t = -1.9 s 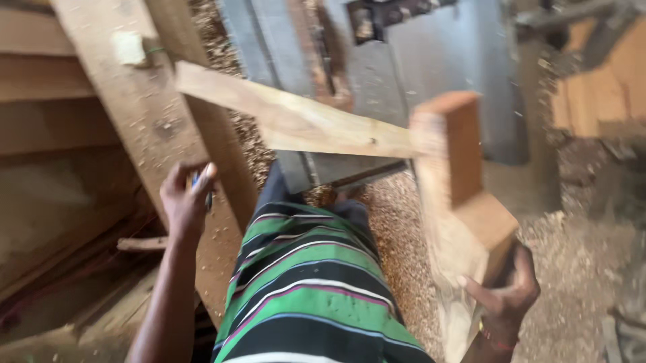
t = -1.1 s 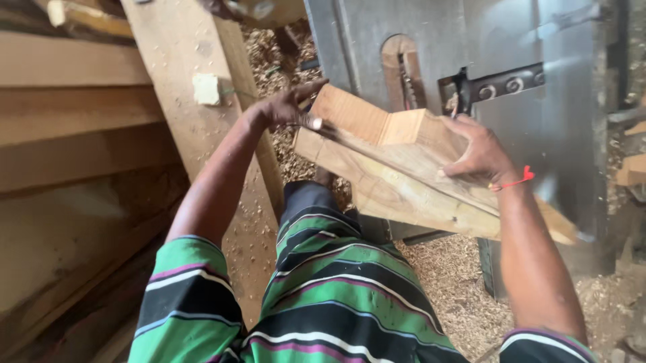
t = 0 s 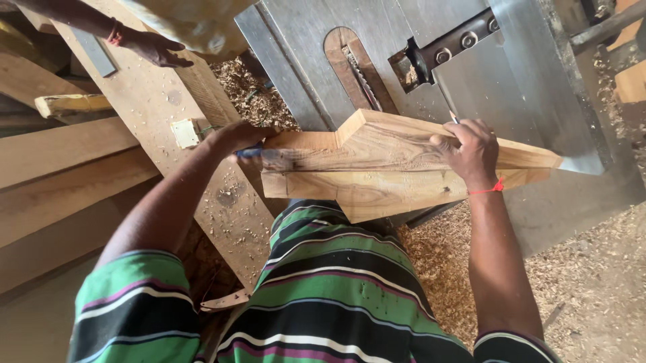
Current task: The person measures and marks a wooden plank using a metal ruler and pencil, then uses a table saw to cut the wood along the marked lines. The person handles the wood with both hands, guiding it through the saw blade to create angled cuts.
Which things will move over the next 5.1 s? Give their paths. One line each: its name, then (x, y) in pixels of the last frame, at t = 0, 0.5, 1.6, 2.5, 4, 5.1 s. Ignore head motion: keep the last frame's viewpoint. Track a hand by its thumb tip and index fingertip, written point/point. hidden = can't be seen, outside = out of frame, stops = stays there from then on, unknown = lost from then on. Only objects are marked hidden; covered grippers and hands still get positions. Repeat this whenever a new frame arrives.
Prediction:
darker grained tapered wood piece: (399, 144) (393, 149) (385, 137) (397, 135) (372, 134) (389, 135)
pale tapered wood piece: (394, 192) (394, 192) (407, 177) (399, 179) (374, 180) (396, 183)
blue and white tape measure: (248, 152) (256, 163) (250, 182) (248, 177) (233, 179) (235, 166)
short pencil: (454, 119) (450, 121) (438, 109) (559, 178) (546, 146) (547, 160)
left hand: (271, 132)/(263, 153) (266, 138)/(270, 146) (258, 164)/(257, 148) (265, 158)/(252, 142) (237, 163)/(231, 148) (240, 147)/(241, 140)
right hand: (428, 140)/(448, 127) (430, 134)/(445, 139) (414, 122)/(436, 138) (539, 176)/(539, 172) (540, 151)/(535, 148) (541, 171)/(537, 169)

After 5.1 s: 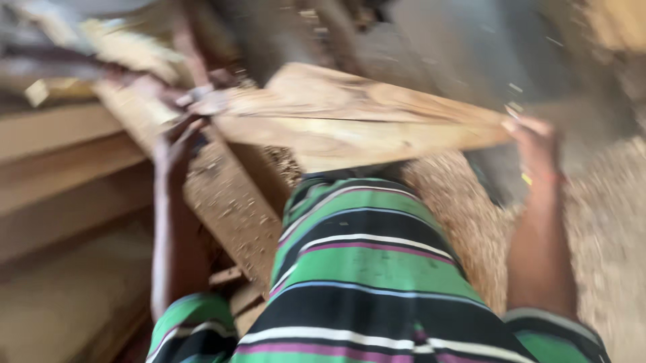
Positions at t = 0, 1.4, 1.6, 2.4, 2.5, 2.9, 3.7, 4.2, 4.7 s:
darker grained tapered wood piece: (348, 99) (318, 113) (323, 114) (328, 108) (337, 104) (373, 100) (329, 117) (324, 116) (331, 118)
pale tapered wood piece: (348, 141) (328, 155) (329, 156) (327, 150) (336, 147) (358, 144) (336, 157) stops
short pencil: (513, 112) (499, 106) (504, 106) (506, 103) (518, 114) (539, 135) (516, 112) (520, 104) hidden
left hand: (199, 122)/(201, 117) (210, 153)/(191, 136) (210, 154)/(198, 140) (206, 158)/(200, 143) (208, 150)/(203, 137) (224, 122)/(217, 104) (217, 159)/(210, 143) (218, 161)/(208, 144) (280, 187)/(234, 153)
right hand: (507, 124)/(505, 123) (495, 121)/(498, 111) (495, 121)/(499, 111) (495, 118)/(499, 108) (504, 125)/(509, 116) (518, 147)/(528, 137) (505, 124)/(507, 113) (507, 118)/(509, 106) (530, 124)/(526, 115)

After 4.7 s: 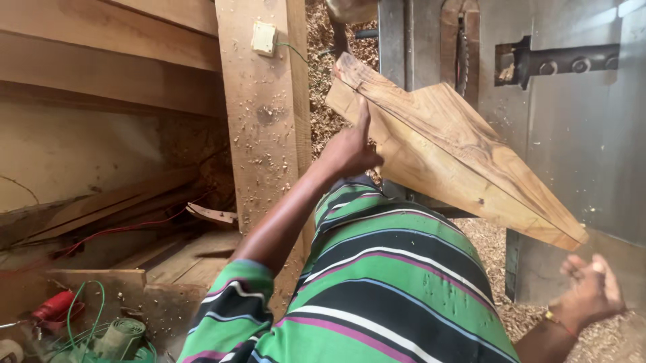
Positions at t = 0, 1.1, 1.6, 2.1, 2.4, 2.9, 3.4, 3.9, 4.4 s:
blue and white tape measure: hidden (460, 221) (536, 277) (573, 276) stops
short pencil: hidden (558, 282) (579, 298) (597, 313) (556, 265) (536, 223) (538, 219) (543, 216) (560, 211)
left hand: (372, 157)/(355, 97) (462, 235)/(468, 221) (541, 310)/(550, 248) (468, 224)/(527, 180) (466, 220)/(527, 177) (461, 212)/(521, 176) (462, 211)/(518, 176) (465, 214)/(519, 179) (469, 225)/(512, 201)
right hand: (597, 266)/(597, 256) (556, 279)/(558, 277) (535, 275)/(529, 272) (595, 301)/(595, 292) (550, 254)/(554, 251) (531, 219)/(529, 218) (535, 216)/(531, 214) (536, 216)/(531, 215) (549, 204)/(545, 203)

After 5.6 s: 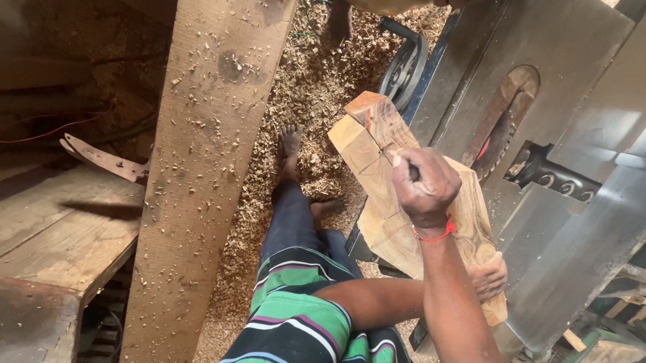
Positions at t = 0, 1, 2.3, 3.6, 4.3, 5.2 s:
blue and white tape measure: hidden hidden hidden (502, 361) (423, 326) (399, 268)
short pencil: (406, 164) (414, 155) (424, 147) (484, 344) (436, 313) hidden
left hand: (476, 331)/(489, 317) (478, 331)/(499, 310) (486, 341)/(522, 314) outside/(423, 332) (386, 315)/(404, 287) (370, 270)/(382, 247)
right hand: (400, 159)/(404, 154) (400, 147)/(402, 143) (413, 138)/(413, 134) (481, 330)/(484, 331) (413, 317)/(428, 299) (381, 261)/(391, 242)

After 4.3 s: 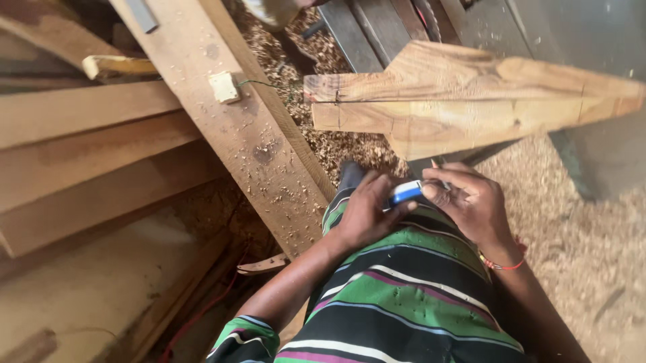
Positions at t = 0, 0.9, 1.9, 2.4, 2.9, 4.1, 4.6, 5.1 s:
blue and white tape measure: (406, 193) (373, 180) (567, 75) (580, 88) (556, 60) (569, 82) (567, 77) (548, 62)
short pencil: (439, 171) hidden (545, 66) (572, 74) (552, 48) (558, 74) (555, 69) (551, 48)
left hand: (415, 209)/(406, 181) (376, 198)/(368, 179) (231, 72)/(215, 68) (244, 60)/(236, 55) (241, 87)/(237, 89) (235, 79)/(225, 78) (243, 92)/(230, 89) (250, 107)/(243, 105)
right hand: (424, 191)/(427, 170) (377, 186)/(376, 169) (532, 81)/(536, 71) (555, 86)/(554, 77) (538, 60)/(541, 54) (546, 85)/(544, 78) (541, 83)/(542, 78) (529, 61)/(532, 63)

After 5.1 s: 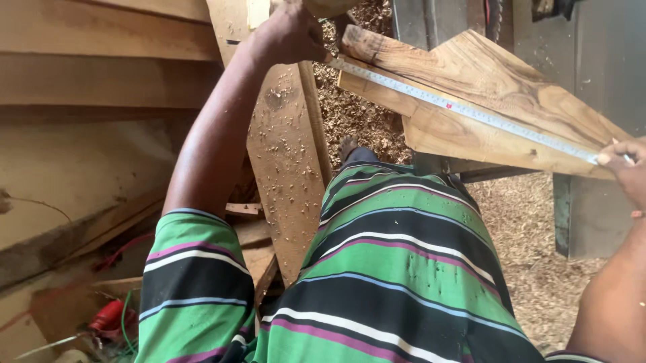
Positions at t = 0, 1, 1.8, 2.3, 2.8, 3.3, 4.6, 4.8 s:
pale tapered wood piece: (469, 136) (469, 136) (469, 136) (469, 136) (469, 136) (451, 141) (400, 251) (383, 243)
blue and white tape measure: (624, 159) (424, 199) (378, 270) (298, 331) outside hidden hidden outside
short pencil: (624, 151) hidden (373, 269) (245, 321) hidden hidden hidden (245, 352)
left hand: (323, 52)/(317, 46) (402, 204)/(398, 195) (378, 259)/(384, 254) (257, 324)/(249, 330) (271, 311)/(244, 326) (381, 231)/(347, 214) (391, 266)/(379, 255) (373, 265)/(361, 259)
right hand: (596, 153)/(596, 156) (455, 196)/(452, 194) (405, 271)/(394, 251) (434, 249)/(433, 231) (432, 257)/(434, 235) (493, 206)/(540, 154) (484, 282)/(476, 254) (464, 281)/(454, 249)

